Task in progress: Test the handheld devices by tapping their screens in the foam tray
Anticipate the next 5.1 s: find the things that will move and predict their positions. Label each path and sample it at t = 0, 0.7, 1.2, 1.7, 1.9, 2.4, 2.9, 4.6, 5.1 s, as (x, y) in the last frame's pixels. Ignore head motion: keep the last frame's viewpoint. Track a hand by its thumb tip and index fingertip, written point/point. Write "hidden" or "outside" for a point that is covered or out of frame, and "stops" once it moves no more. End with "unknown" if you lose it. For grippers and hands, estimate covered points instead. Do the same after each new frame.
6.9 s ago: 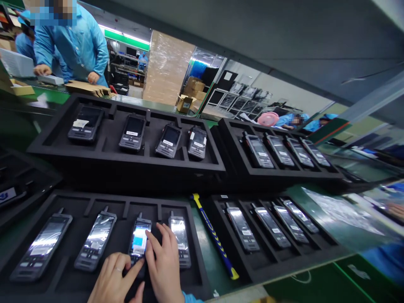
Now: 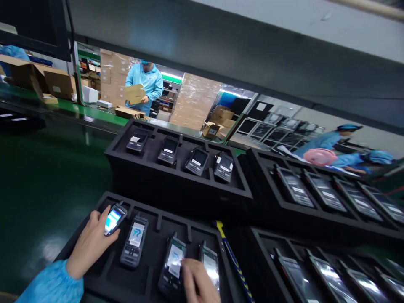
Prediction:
black handheld radio with screen: (113, 221) (145, 233) (140, 232) (139, 233) (138, 230) (138, 232) (139, 234) (103, 225) (103, 225)
left hand: (117, 225)/(111, 207) (142, 237)/(139, 224) (139, 233)/(130, 215) (137, 237)/(128, 216) (136, 235)/(128, 215) (135, 233)/(128, 216) (140, 243)/(129, 217) (138, 222)/(138, 209) unknown

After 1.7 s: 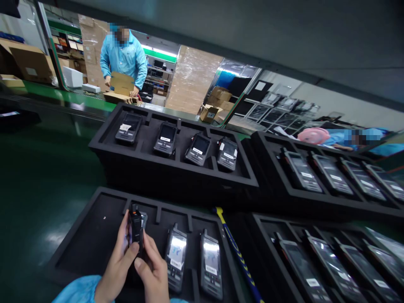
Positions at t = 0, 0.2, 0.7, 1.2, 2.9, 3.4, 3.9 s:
black handheld radio with screen: (136, 234) (134, 231) (135, 233) (136, 235) (97, 226) stops
black handheld radio with screen: (144, 220) (144, 220) (144, 220) (144, 220) (136, 231) (133, 234) (131, 237)
left hand: (134, 237)/(125, 213) (133, 235)/(124, 212) (132, 233)/(124, 213) (138, 244)/(126, 213) (135, 221)/(135, 205) unknown
right hand: (138, 259)/(140, 230) (138, 257)/(140, 228) (139, 251)/(138, 226) (142, 259)/(142, 228) (137, 251)/(139, 238) unknown

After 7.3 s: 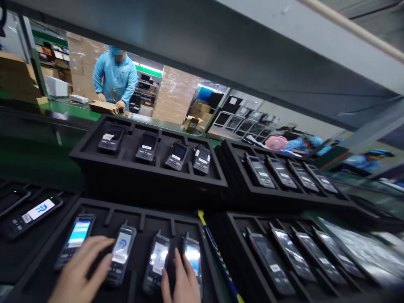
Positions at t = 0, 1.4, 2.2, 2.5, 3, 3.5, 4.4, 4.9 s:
black handheld radio with screen: (157, 263) (136, 262) (135, 262) (134, 260) (134, 259) (140, 259) (162, 261) (159, 267)
black handheld radio with screen: (193, 262) (193, 262) (193, 262) (193, 262) (193, 262) (193, 262) (189, 262) (154, 282)
left hand: (119, 261)/(127, 244) (138, 243)/(132, 221) (136, 246)/(129, 223) (135, 247)/(126, 224) (133, 249)/(123, 225) (141, 259)/(127, 222) (165, 267)/(160, 234) (156, 274)/(147, 239)
right hand: (162, 267)/(170, 247) (138, 278)/(142, 255) (138, 279)/(141, 250) (139, 278)/(140, 251) (140, 273)/(138, 247) (145, 289)/(145, 253) (185, 266)/(195, 252) (170, 302)/(178, 278)

